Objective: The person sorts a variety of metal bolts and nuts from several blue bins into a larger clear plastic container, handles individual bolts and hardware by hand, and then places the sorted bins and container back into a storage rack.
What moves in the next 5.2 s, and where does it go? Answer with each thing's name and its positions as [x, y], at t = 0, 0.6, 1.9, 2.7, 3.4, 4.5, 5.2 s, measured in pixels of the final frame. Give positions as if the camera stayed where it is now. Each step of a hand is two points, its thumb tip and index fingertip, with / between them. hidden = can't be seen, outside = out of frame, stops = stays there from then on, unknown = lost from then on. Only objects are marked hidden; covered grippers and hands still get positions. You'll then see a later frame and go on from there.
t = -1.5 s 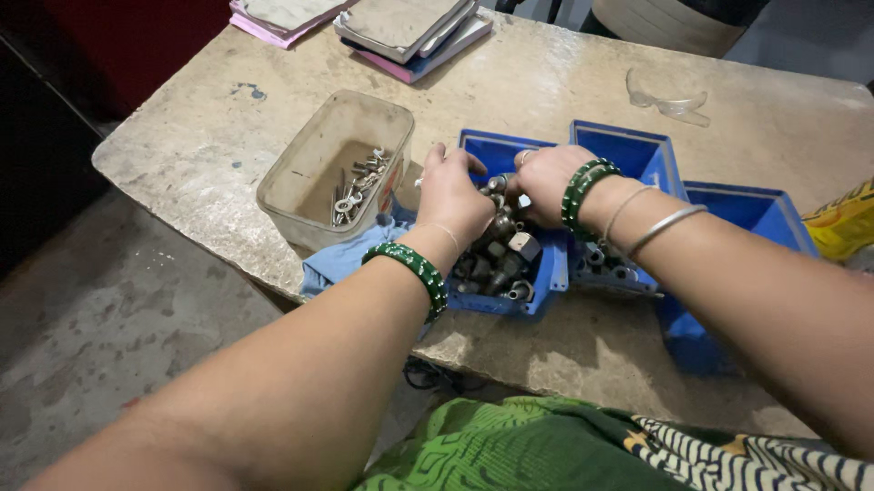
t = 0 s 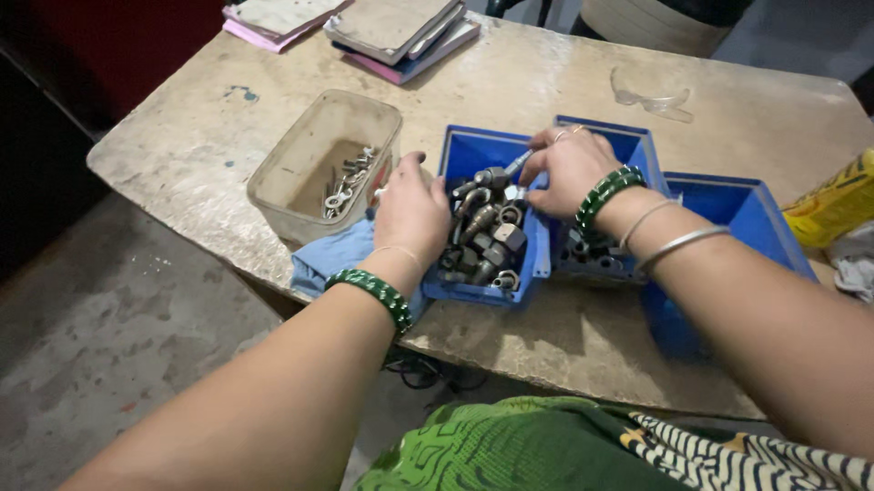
large dark hose fitting with long stem: [497, 176] [497, 176] [497, 176] [497, 176] [420, 173] [435, 172] [442, 185]
left hand: [441, 178]/[418, 155] [429, 190]/[430, 157] [395, 235]/[344, 180] [391, 239]/[385, 186] [441, 201]/[421, 197] [437, 201]/[400, 172] [413, 197]/[401, 179]
right hand: [530, 196]/[525, 184] [514, 197]/[526, 176] [477, 220]/[467, 201] [475, 176]/[471, 155] [452, 150]/[455, 110] [691, 137]/[687, 143] [492, 185]/[483, 173]

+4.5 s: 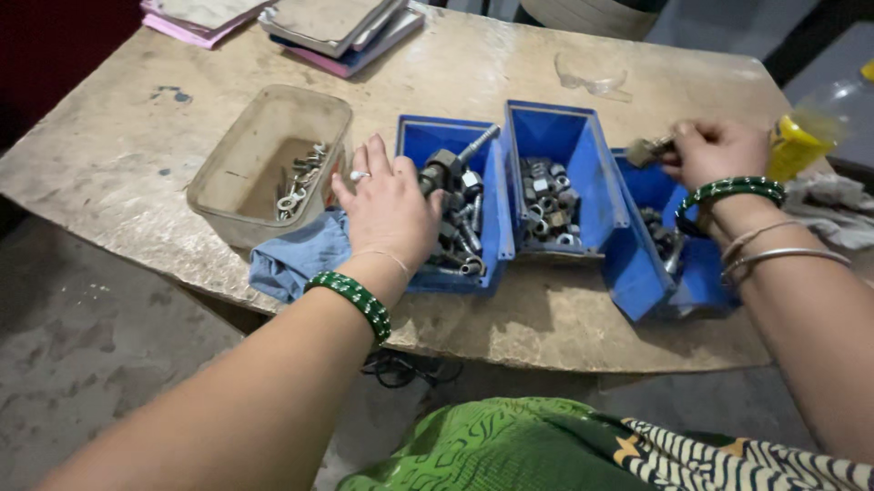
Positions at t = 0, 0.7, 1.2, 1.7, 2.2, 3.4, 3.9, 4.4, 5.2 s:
large dark hose fitting with long stem: [444, 165] [449, 178] [438, 174] [443, 169] [446, 167] [434, 167] [440, 172] [436, 172] [417, 166]
hex nut fitting with thin stem: hidden hidden hidden hidden hidden [456, 198] [629, 163] hidden hidden
left hand: [439, 195]/[399, 167] [413, 192]/[400, 175] [420, 195]/[401, 173] [429, 204]/[412, 180] [436, 211]/[426, 179] [380, 194]/[391, 172] [416, 199]/[410, 191] [425, 213]/[436, 198] [354, 177]/[334, 159]
right hand: [674, 127]/[670, 133] [491, 178]/[481, 166] [482, 214]/[481, 198] [476, 205]/[484, 186] [693, 156]/[689, 164] [468, 168]/[455, 158] [648, 124]/[629, 119] [516, 171]/[510, 141] [449, 207]/[444, 186]

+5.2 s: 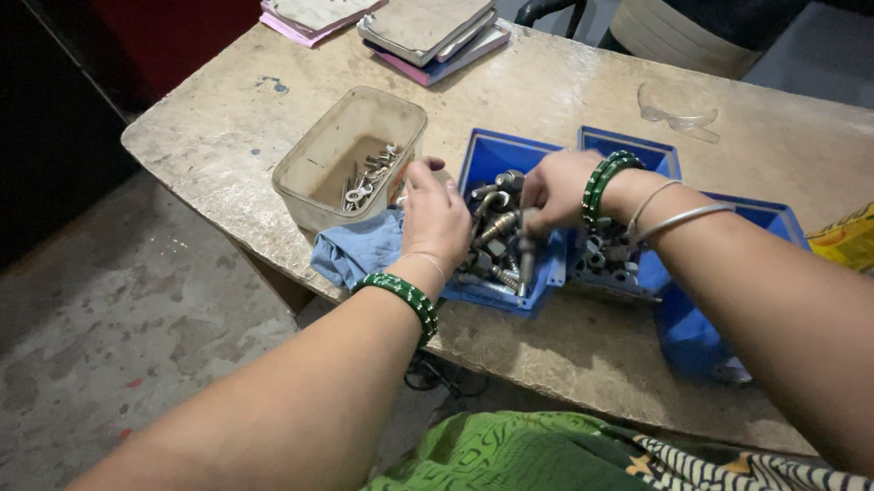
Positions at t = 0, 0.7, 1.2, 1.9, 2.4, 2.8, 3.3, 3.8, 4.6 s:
dull bent pipe fitting with nut: hidden [494, 209] [557, 157] [484, 180] [460, 188] [452, 203] [435, 194] [404, 170] [490, 162]
steel bent pipe fitting with nut: hidden hidden [517, 176] [531, 184] [529, 186] [543, 155] [473, 226] [444, 200] hidden
left hand: [449, 183]/[434, 163] [449, 187]/[449, 170] [456, 162]/[455, 149] [483, 178]/[495, 188] [458, 159]/[475, 183] [439, 160]/[479, 171] [471, 177]/[477, 186] [440, 163]/[434, 160] [510, 169]/[516, 162]
right hand: [532, 225]/[530, 204] [500, 224]/[483, 188] [555, 169]/[566, 135] [545, 185]/[544, 166] [562, 185]/[544, 177] [558, 177]/[569, 170] [477, 215]/[477, 212] [504, 166]/[540, 146] [599, 154]/[590, 155]

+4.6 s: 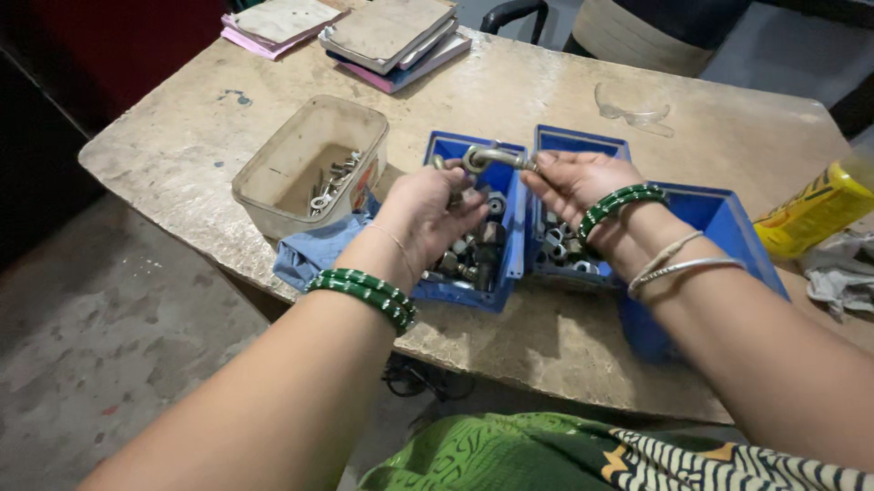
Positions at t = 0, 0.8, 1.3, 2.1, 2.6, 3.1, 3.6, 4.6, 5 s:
dull bent pipe fitting with nut: [441, 166] [415, 187] [396, 201] hidden hidden [330, 178] [333, 178] [349, 168] [356, 174]
steel bent pipe fitting with nut: hidden [408, 193] [421, 209] [393, 201] [372, 207] [362, 187] [358, 182] [370, 173] [378, 178]
bright silver barbed elbow fitting: hidden hidden [471, 181] [423, 195] [397, 207] [397, 205] [396, 210] [407, 206] [410, 215]
left hand: [461, 173]/[467, 165] [393, 164]/[402, 170] [405, 175]/[417, 184] [389, 176]/[385, 178] [370, 180]/[365, 183] [383, 184]/[375, 182] [386, 186]/[377, 184] [398, 189]/[388, 178] [407, 196]/[395, 186]
right hand: [543, 153]/[534, 156] [454, 277]/[445, 259] [502, 177]/[492, 179] [506, 191]/[483, 168] [528, 188]/[530, 176] [461, 229]/[450, 206] [467, 206]/[442, 191] [455, 223]/[441, 201] [461, 242]/[460, 220]

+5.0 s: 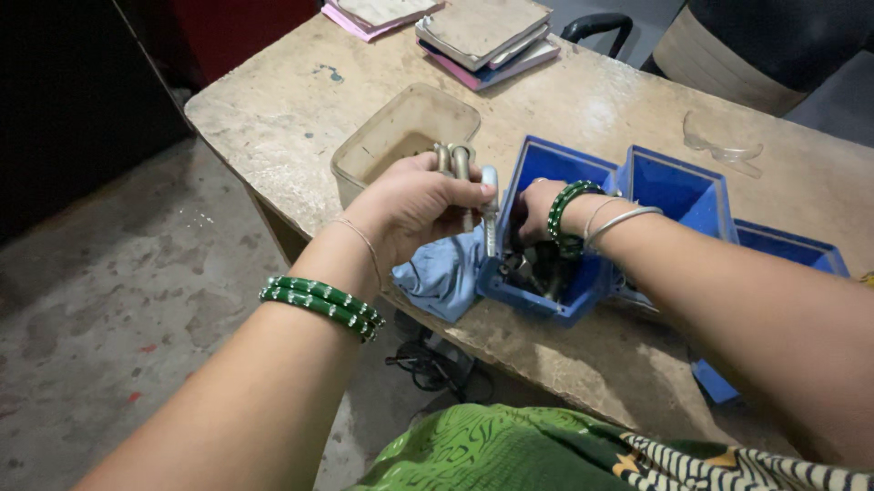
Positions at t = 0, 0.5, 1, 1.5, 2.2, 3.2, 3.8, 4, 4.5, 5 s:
steel bent pipe fitting with nut: [462, 165] [472, 163] [585, 175] hidden hidden hidden hidden hidden hidden hidden
straight brass barbed fitting: hidden [548, 192] [722, 194] hidden hidden hidden hidden hidden hidden hidden
silver barbed hose fitting: hidden hidden hidden hidden hidden [552, 187] [518, 178] [518, 178] [518, 178] [511, 187]
left hand: [489, 188]/[478, 176] [497, 189]/[487, 170] [580, 217]/[568, 196] [523, 184]/[534, 157] [508, 272]/[469, 157] [468, 210]/[461, 165] [471, 209]/[459, 167] [478, 221]/[458, 180] [473, 224]/[472, 165] [512, 207]/[509, 167]
right hand: [521, 242]/[522, 220] [557, 187]/[556, 180] [699, 219]/[685, 197] [787, 283]/[769, 264] [532, 218]/[514, 197] [561, 162]/[546, 153] [555, 149]/[545, 131] [560, 190]/[562, 166] [548, 185]/[543, 167] [536, 215]/[541, 183]

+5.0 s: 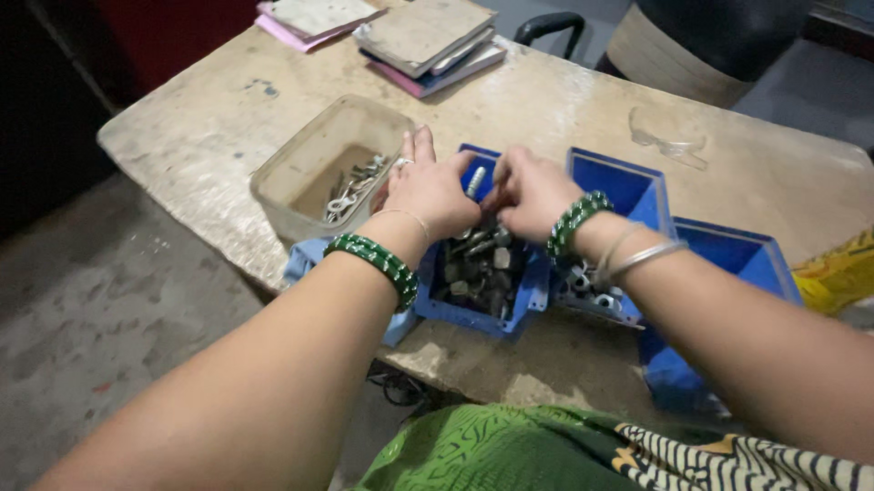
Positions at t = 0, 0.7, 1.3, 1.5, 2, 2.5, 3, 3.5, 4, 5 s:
silver barbed hose fitting: [474, 184] [527, 223] [537, 274] [537, 274] [537, 274] [537, 274] [537, 274] [537, 274] [537, 274] hidden
slim silver straight fitting: hidden hidden hidden hidden [520, 174] [649, 166] hidden hidden hidden hidden
silver elbow fitting with hex nut: hidden hidden hidden hidden hidden [554, 218] [554, 218] [554, 218] [554, 170] [495, 183]
left hand: [476, 204]/[470, 164] [509, 241]/[511, 227] [491, 225]/[453, 175] [501, 231]/[457, 170] [502, 229]/[450, 167] [486, 234]/[467, 162] [481, 232]/[461, 159] [488, 229]/[510, 188] [499, 236]/[511, 208] [451, 196]/[431, 157]
right hand: [501, 210]/[503, 177] [543, 172]/[533, 165] [525, 208]/[499, 202] [522, 210]/[500, 212] [543, 173]/[544, 167] [679, 175]/[663, 172] [760, 275]/[772, 276] [559, 207]/[539, 191] [585, 147]/[579, 135] [508, 281]/[521, 251]

